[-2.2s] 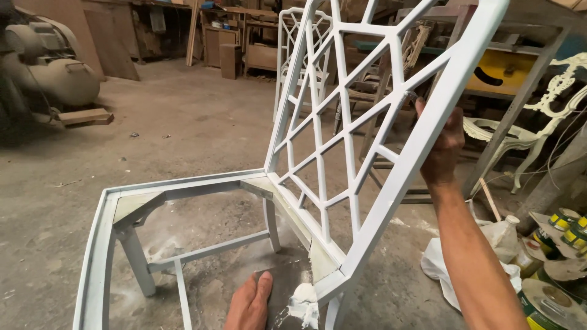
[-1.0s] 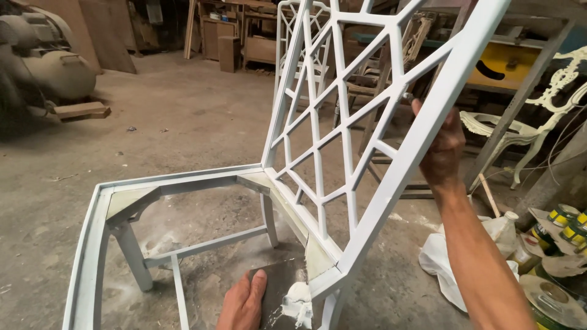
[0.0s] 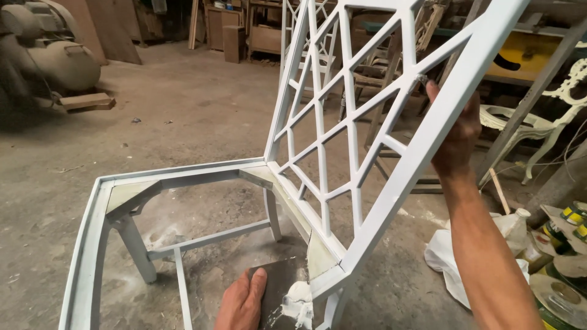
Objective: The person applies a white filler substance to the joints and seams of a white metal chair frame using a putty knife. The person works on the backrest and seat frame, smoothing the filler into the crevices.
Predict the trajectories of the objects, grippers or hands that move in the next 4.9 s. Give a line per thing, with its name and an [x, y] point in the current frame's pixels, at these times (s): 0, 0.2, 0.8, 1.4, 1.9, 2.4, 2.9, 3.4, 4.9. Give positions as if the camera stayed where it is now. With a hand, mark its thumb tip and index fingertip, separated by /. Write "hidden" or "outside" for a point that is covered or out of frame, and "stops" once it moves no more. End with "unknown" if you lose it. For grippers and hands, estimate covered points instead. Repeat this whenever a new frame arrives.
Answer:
narrow putty knife: [425, 81] [421, 81] [407, 111] [416, 96] [423, 88] [412, 94] [426, 87] [415, 100] [427, 81]
right hand: [436, 98]/[434, 85] [432, 100]/[427, 84] [414, 118]/[426, 126] [419, 115]/[422, 103] [428, 104]/[434, 93] [421, 111]/[421, 95] [432, 107]/[434, 91] [418, 120]/[419, 112] [431, 102]/[434, 87]

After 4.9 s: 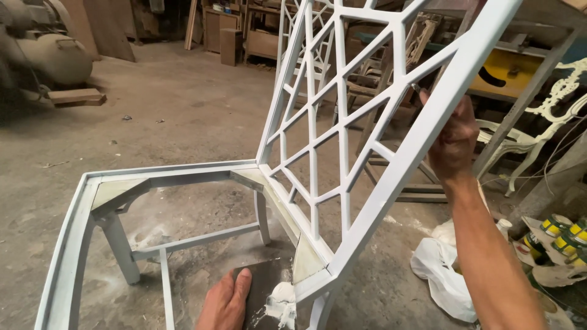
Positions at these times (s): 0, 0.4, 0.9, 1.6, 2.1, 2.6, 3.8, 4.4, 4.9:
metal scraper plate with white filler: [266, 295] [269, 295] [269, 297] [243, 307] [242, 307] [242, 308] [191, 292] [110, 286] [75, 301]
narrow putty knife: [416, 89] hidden hidden [356, 121] [364, 93] [368, 77] [378, 211] [403, 244] [370, 203]
left hand: [246, 270]/[250, 284] [249, 269]/[240, 272] [249, 273]/[249, 295] [219, 283]/[220, 292] [217, 284]/[220, 300] [218, 284]/[220, 301] [155, 267]/[176, 291] [69, 266]/[79, 306] [26, 290]/[51, 311]
right hand: [420, 109]/[423, 95] [437, 128]/[434, 127] [403, 159]/[399, 150] [369, 116]/[364, 119] [377, 87]/[371, 93] [381, 74]/[376, 80] [377, 225]/[380, 200] [403, 238]/[398, 237] [374, 210]/[370, 210]

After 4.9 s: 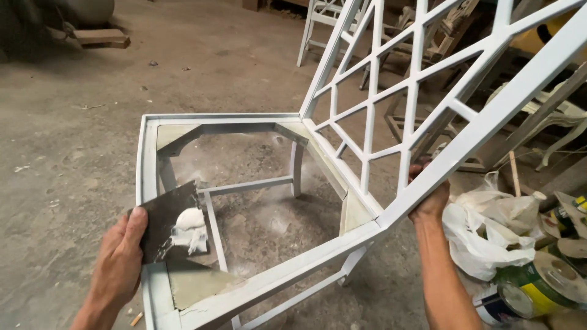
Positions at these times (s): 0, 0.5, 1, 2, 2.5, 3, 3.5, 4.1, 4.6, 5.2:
metal scraper plate with white filler: [172, 223] [122, 186] [187, 196] [208, 191] [220, 204] [246, 161] [272, 131] stops
narrow putty knife: [427, 161] [394, 173] [387, 174] hidden hidden [407, 125] [386, 70] [390, 76] [384, 67] [376, 55]
white lattice-back chair frame: [338, 165] [323, 168] [313, 158] [314, 160] [315, 163] [321, 163] stops
left hand: [137, 209]/[154, 228] [100, 168]/[105, 183] [144, 192]/[153, 198] [182, 195]/[180, 201] [187, 208]/[195, 223] [216, 151]/[223, 161] [256, 121]/[257, 132] [257, 127]/[257, 132] stops
right hand: [430, 168]/[427, 168] [409, 181]/[399, 173] [383, 179]/[378, 185] [374, 185]/[379, 188] [380, 187]/[382, 191] [405, 134]/[404, 131] [398, 84]/[394, 69] [376, 78]/[376, 63] [393, 105]/[391, 105] [386, 69]/[379, 59]

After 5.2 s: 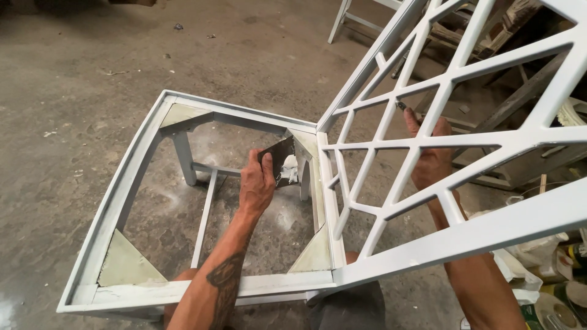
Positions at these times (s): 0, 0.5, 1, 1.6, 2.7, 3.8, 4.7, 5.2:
narrow putty knife: [405, 108] [400, 105] [403, 104] [395, 115] [403, 104] [401, 111] [439, 109] [468, 108]
right hand: [412, 127]/[406, 111] [407, 135]/[401, 107] [413, 128]/[410, 119] [406, 130]/[401, 116] [417, 131]/[407, 113] [412, 146]/[406, 124] [456, 148]/[457, 126] [477, 136]/[477, 114]

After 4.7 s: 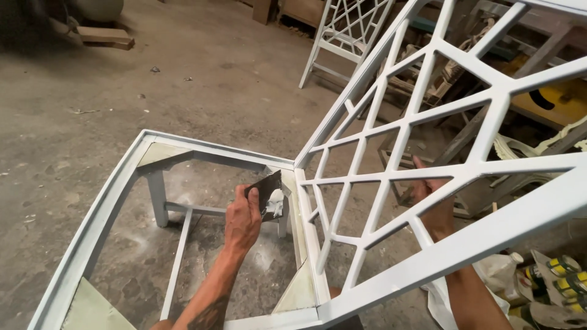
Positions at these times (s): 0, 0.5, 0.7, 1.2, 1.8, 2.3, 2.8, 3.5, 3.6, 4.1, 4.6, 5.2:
narrow putty knife: [400, 146] [423, 145] [423, 143] [435, 148] hidden hidden hidden [431, 65] [429, 67] [433, 68] hidden hidden
right hand: [418, 180]/[416, 161] [433, 168]/[430, 151] [433, 168]/[430, 149] [445, 177]/[443, 157] [454, 131]/[461, 119] [453, 118]/[449, 127] [454, 106]/[448, 81] [442, 96]/[452, 81] [451, 98]/[454, 82] [446, 109]/[441, 75] [439, 99]/[435, 71] [449, 90]/[436, 68]

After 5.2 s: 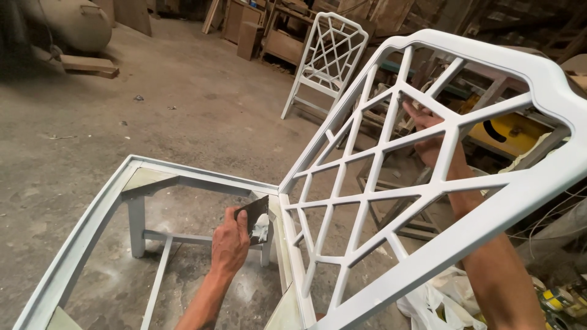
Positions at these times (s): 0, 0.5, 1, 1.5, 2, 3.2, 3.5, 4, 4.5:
metal scraper plate with white filler: [255, 221] [254, 220] [250, 221] [268, 223] [288, 259] [264, 231] stops
narrow putty knife: hidden hidden [429, 163] [388, 201] [328, 257] hidden hidden hidden hidden
left hand: [242, 214]/[241, 214] [242, 213]/[242, 213] [230, 210]/[236, 218] [257, 221]/[248, 209] [278, 260]/[270, 238] [260, 220]/[252, 220] [260, 221]/[253, 218] [264, 224]/[256, 223] [265, 226]/[258, 224]
right hand: [417, 125]/[405, 107] [411, 139]/[410, 124] [432, 182]/[429, 161] [491, 273]/[486, 260] [355, 287]/[331, 260] [461, 168]/[464, 165] [415, 106]/[414, 116] [391, 70]/[396, 76] [387, 65]/[393, 81]

